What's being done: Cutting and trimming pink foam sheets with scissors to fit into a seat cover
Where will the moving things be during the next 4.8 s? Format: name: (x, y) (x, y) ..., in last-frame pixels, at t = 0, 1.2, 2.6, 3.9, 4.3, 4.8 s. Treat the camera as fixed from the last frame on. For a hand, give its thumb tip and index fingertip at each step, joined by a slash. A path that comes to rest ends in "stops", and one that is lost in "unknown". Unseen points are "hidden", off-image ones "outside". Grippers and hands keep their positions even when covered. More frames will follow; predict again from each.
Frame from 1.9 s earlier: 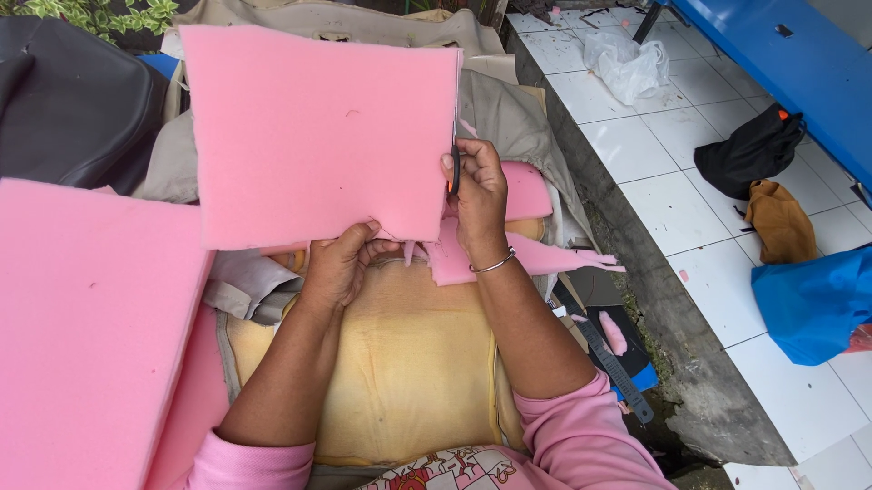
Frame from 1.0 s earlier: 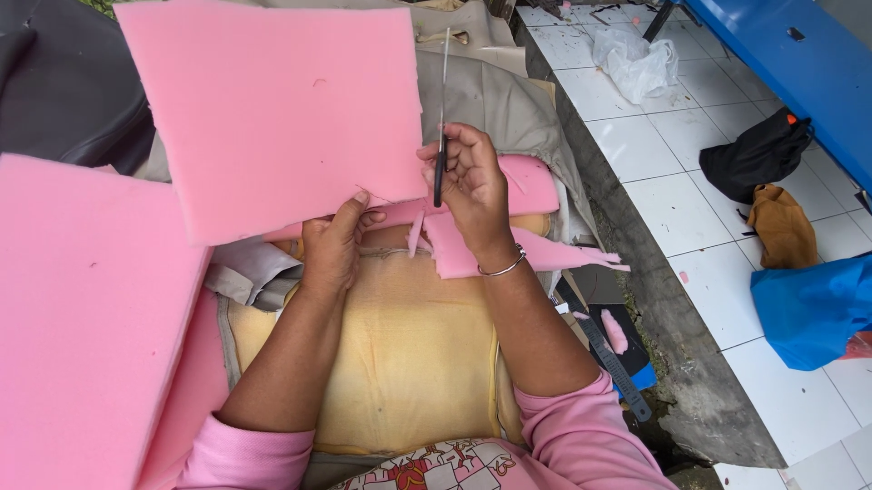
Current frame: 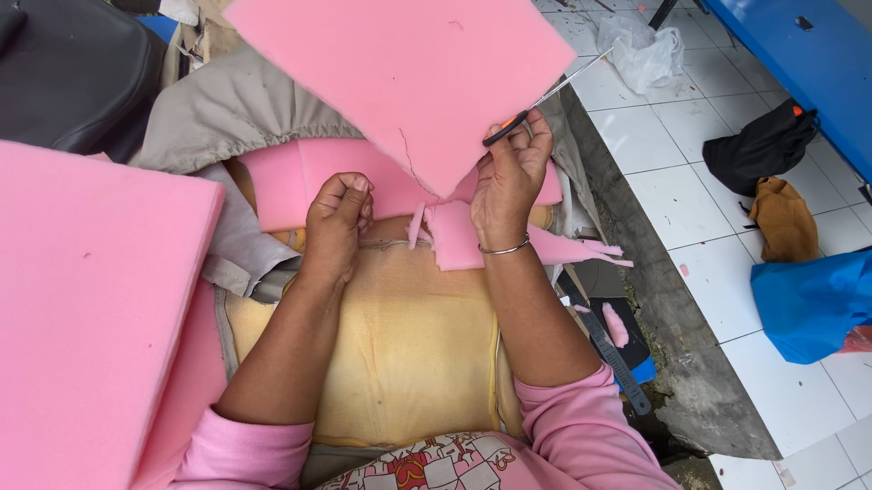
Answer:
black and orange scissors: (527, 112) (468, 110) (385, 179) (398, 167) (407, 160) (415, 156)
small pink foam sheet: (409, 75) (324, 108) (239, 114) (269, 114) (280, 110) (282, 106)
left hand: (364, 179)/(369, 187) (375, 185)/(366, 161) (324, 166)/(325, 156) (349, 174)/(353, 161) (361, 182)/(368, 170) (361, 180)/(363, 162)
right hand: (495, 127)/(529, 109) (453, 139)/(475, 106) (380, 207)/(383, 180) (389, 192)/(394, 169) (397, 184)/(403, 163) (402, 173)/(409, 154)

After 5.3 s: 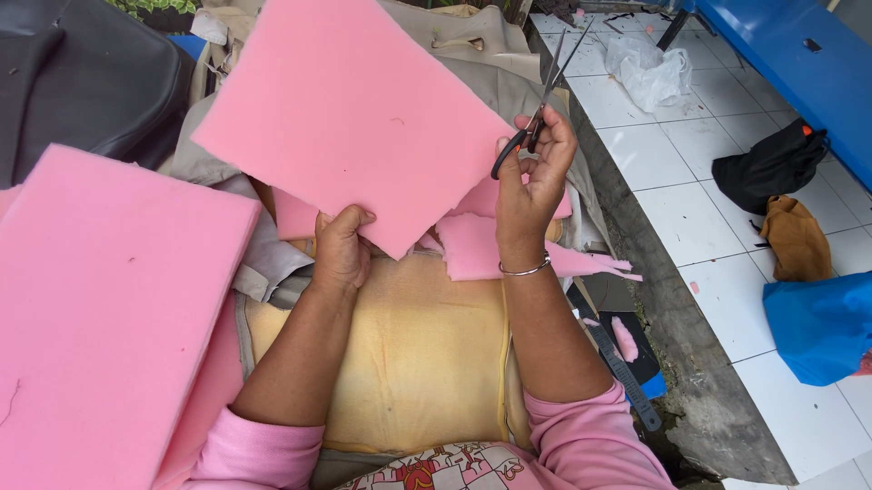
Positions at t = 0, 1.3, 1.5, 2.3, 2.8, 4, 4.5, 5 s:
black and orange scissors: (538, 113) (448, 153) (458, 141) (473, 139) (479, 136) (482, 135) (490, 132) (473, 140)
small pink foam sheet: (352, 120) (306, 109) (356, 113) (374, 118) (384, 123) (381, 122) (392, 125) (379, 117)
left hand: (371, 214)/(356, 186) (368, 190)/(350, 172) (398, 204)/(383, 179) (416, 217)/(408, 189) (417, 224)/(411, 193) (406, 225)/(403, 188) (408, 230)/(407, 193) (387, 220)/(394, 184)
right hand: (507, 139)/(548, 111) (446, 174)/(447, 150) (455, 160)/(461, 136) (466, 155)/(475, 136) (472, 149)/(482, 133) (470, 151)/(480, 135) (479, 148)/(489, 133) (462, 155)/(471, 137)

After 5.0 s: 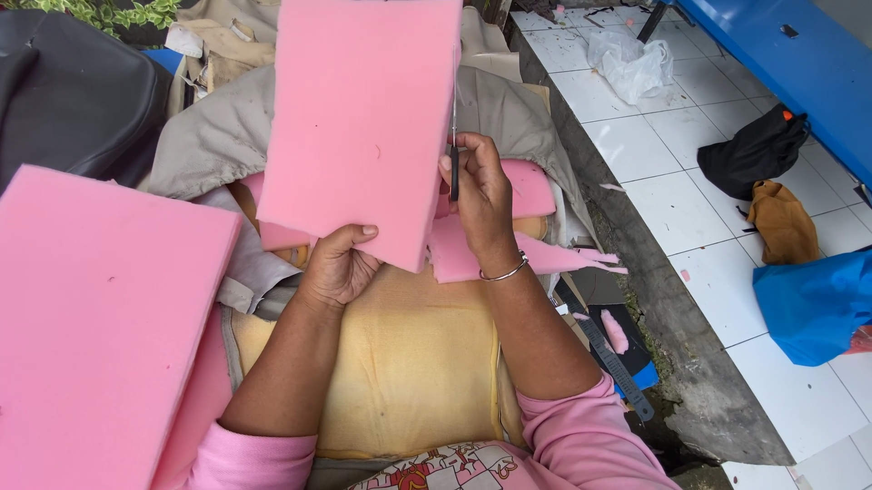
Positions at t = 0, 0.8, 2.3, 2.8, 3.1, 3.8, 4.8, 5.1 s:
black and orange scissors: (454, 144) (474, 138) (412, 168) (448, 144) (447, 147) (456, 143) (484, 140) (461, 146)
small pink foam sheet: (360, 125) (386, 142) (204, 144) (315, 131) (313, 132) (329, 137) (357, 125) (344, 121)
left hand: (373, 227)/(379, 191) (388, 242)/(396, 207) (321, 195)/(316, 179) (369, 227)/(371, 202) (373, 224)/(379, 195) (374, 230)/(386, 204) (355, 200)/(357, 171) (363, 217)/(343, 173)
right hand: (444, 159)/(451, 141) (461, 153)/(470, 137) (410, 192)/(413, 167) (438, 163)/(448, 141) (438, 164)/(447, 142) (445, 156)/(457, 139) (466, 144)/(480, 134) (441, 155)/(463, 142)

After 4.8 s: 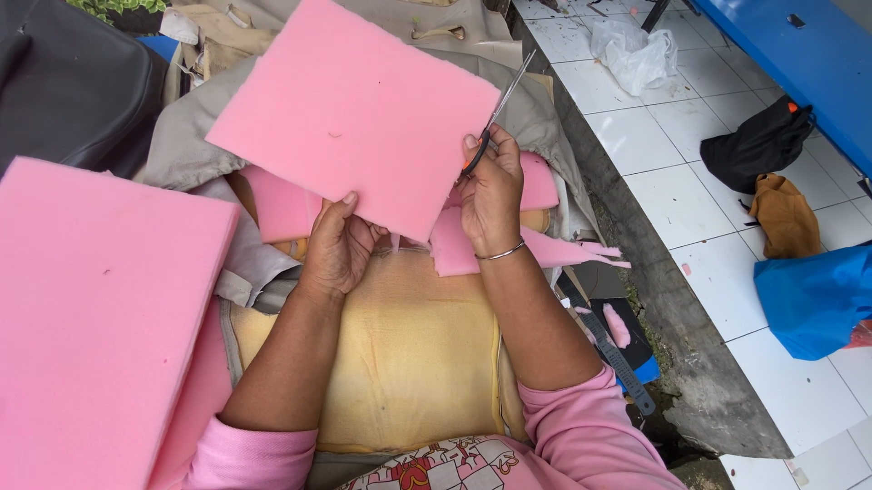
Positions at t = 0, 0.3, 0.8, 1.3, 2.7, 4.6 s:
black and orange scissors: (486, 132) (463, 138) (475, 124) (470, 132) (500, 163) (464, 130)
small pink foam sheet: (357, 116) (344, 112) (311, 121) (357, 104) (425, 209) (425, 209)
long pink foam sheet: (95, 327) (95, 327) (95, 327) (95, 327) (365, 110) (409, 185)
ragged-edged pink foam sheet: (198, 392) (198, 392) (198, 392) (198, 392) (198, 392) (175, 164)
left hand: (355, 193)/(358, 163) (363, 210)/(343, 165) (338, 184)/(307, 169) (354, 212)/(321, 173) (348, 205)/(354, 213) outside
right hand: (469, 136)/(483, 125) (443, 148)/(465, 134) (458, 139)/(481, 118) (460, 148)/(474, 124) (496, 168)/(500, 151) (462, 138)/(455, 114)

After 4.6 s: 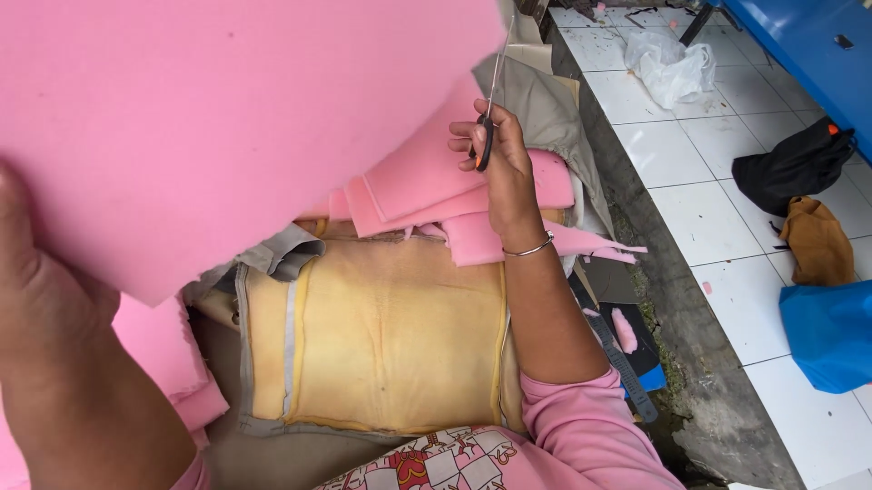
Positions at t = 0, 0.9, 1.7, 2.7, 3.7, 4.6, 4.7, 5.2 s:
black and orange scissors: (486, 120) (461, 149) (501, 145) (612, 115) (623, 85) (474, 130) stops
ragged-edged pink foam sheet: (218, 116) (344, 174) (378, 246) (466, 185) (359, 93) (271, 79) (278, 81) (278, 82)
left hand: (17, 127)/(24, 68) (195, 151)/(270, 96) (311, 193)/(319, 156) (396, 237)/(498, 204) (394, 203)/(397, 205) (365, 144)/(339, 132) (374, 149)/(348, 135) (384, 153)/(357, 136)
right hand: (483, 127)/(478, 104) (447, 168)/(455, 141) (501, 158)/(492, 140) (598, 163)/(615, 126) (616, 105)/(582, 82) (476, 140)/(474, 135) stops

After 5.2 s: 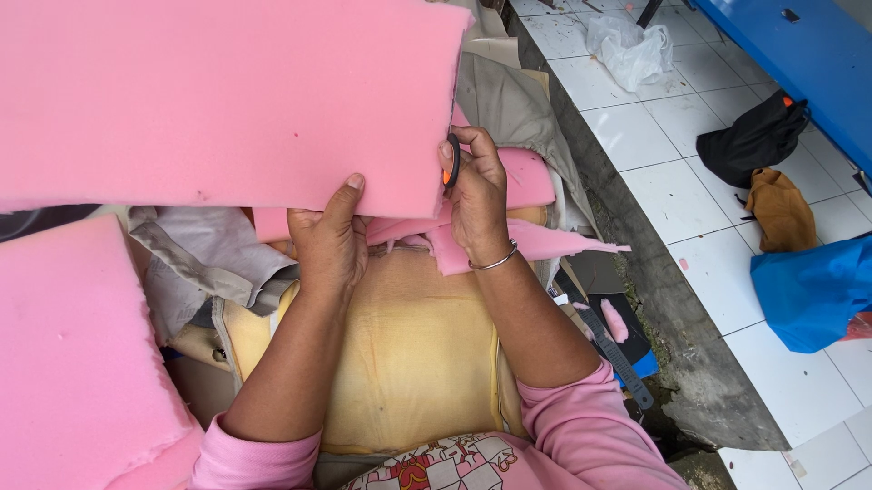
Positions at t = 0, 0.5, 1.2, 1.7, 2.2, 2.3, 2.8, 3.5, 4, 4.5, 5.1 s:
black and orange scissors: (451, 136) (463, 129) (466, 131) (467, 129) (465, 128) (468, 127) (467, 132) (471, 133) (489, 133) (417, 160) (384, 187)
ragged-edged pink foam sheet: (232, 103) (247, 95) (253, 94) (253, 94) (252, 91) (253, 92) (254, 93) (263, 92) (335, 85) (242, 100) (193, 107)
left hand: (355, 169)/(324, 153) (360, 173)/(331, 153) (367, 176)/(341, 155) (367, 176)/(341, 154) (364, 176)/(338, 153) (365, 177)/(339, 154) (364, 177)/(339, 154) (363, 180)/(338, 157) (252, 205)/(297, 118) (308, 164)/(290, 147) (283, 163)/(257, 145)
right hand: (449, 142)/(453, 138) (459, 135)/(460, 133) (462, 134)/(464, 137) (462, 130)/(466, 133) (462, 134)/(464, 135) (465, 133)/(467, 134) (460, 135)/(461, 135) (462, 132)/(466, 133) (467, 139)/(475, 139) (401, 175)/(406, 151) (376, 211)/(380, 187)

